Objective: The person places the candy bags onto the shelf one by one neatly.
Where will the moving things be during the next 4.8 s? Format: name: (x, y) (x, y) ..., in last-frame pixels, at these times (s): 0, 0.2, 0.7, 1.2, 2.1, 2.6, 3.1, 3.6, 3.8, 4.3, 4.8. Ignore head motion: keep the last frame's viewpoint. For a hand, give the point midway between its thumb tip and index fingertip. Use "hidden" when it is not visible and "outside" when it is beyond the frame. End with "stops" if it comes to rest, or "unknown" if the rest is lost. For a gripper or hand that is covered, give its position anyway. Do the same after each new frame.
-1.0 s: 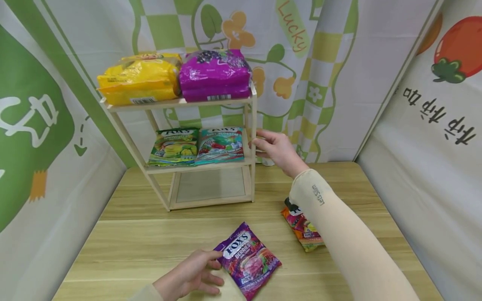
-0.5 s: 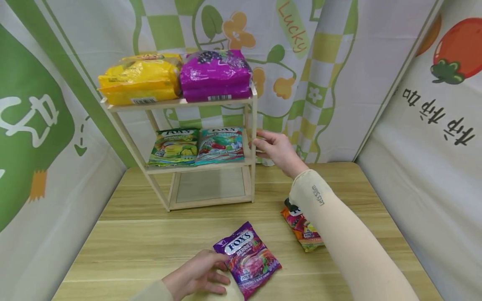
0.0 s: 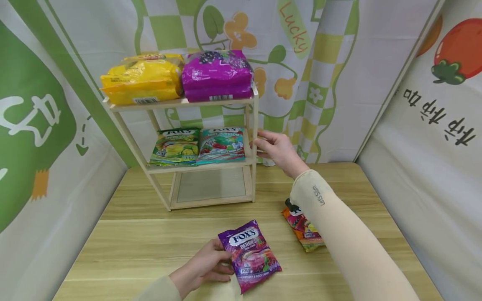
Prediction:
purple Fox's berries candy bag: (250, 256) (251, 253) (251, 252) (251, 252) (245, 250) (240, 246) (234, 239) (229, 233) (226, 230) (218, 222) (209, 214)
left hand: (224, 249) (226, 246) (229, 244) (230, 242) (227, 240) (223, 234) (216, 228) (211, 222) (208, 219) (200, 211) (190, 204)

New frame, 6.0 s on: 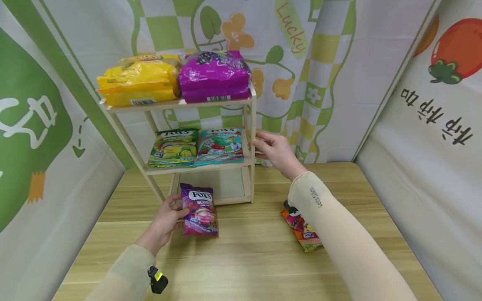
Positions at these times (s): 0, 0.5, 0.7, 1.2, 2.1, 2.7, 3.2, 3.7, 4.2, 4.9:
purple Fox's berries candy bag: (199, 210) (197, 210) (197, 210) (197, 210) (195, 212) (196, 212) (196, 211) (195, 209) (196, 199) (192, 190)
left hand: (181, 202) (179, 201) (178, 201) (176, 203) (182, 210) (193, 223) (192, 219) (191, 214) (188, 206) (183, 200)

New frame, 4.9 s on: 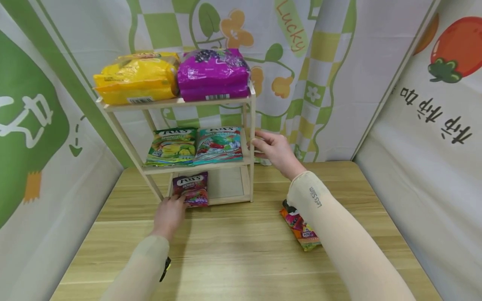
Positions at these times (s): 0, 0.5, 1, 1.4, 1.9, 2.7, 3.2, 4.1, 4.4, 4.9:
left hand: (182, 199) (182, 196) (180, 197) (180, 196) (169, 193) (145, 178) (139, 168) (137, 164) stops
right hand: (245, 135) (245, 135) (246, 135) (245, 135) (245, 135) (252, 145) (276, 162) (299, 196) (301, 203) (302, 210)

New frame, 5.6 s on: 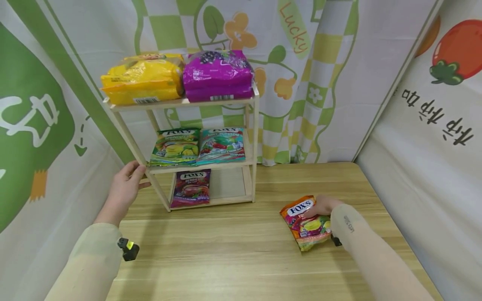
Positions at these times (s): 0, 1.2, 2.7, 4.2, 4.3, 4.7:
orange Fox's fruits candy bag: (307, 222) (296, 223) (259, 217) (236, 211) stops
right hand: (302, 211) (285, 209) (250, 200) (237, 199) stops

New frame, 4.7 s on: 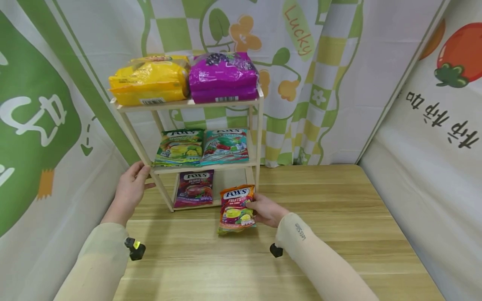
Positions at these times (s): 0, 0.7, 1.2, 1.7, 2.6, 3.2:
orange Fox's fruits candy bag: (237, 209) (234, 205) (230, 198) (230, 198) (231, 193) (230, 190)

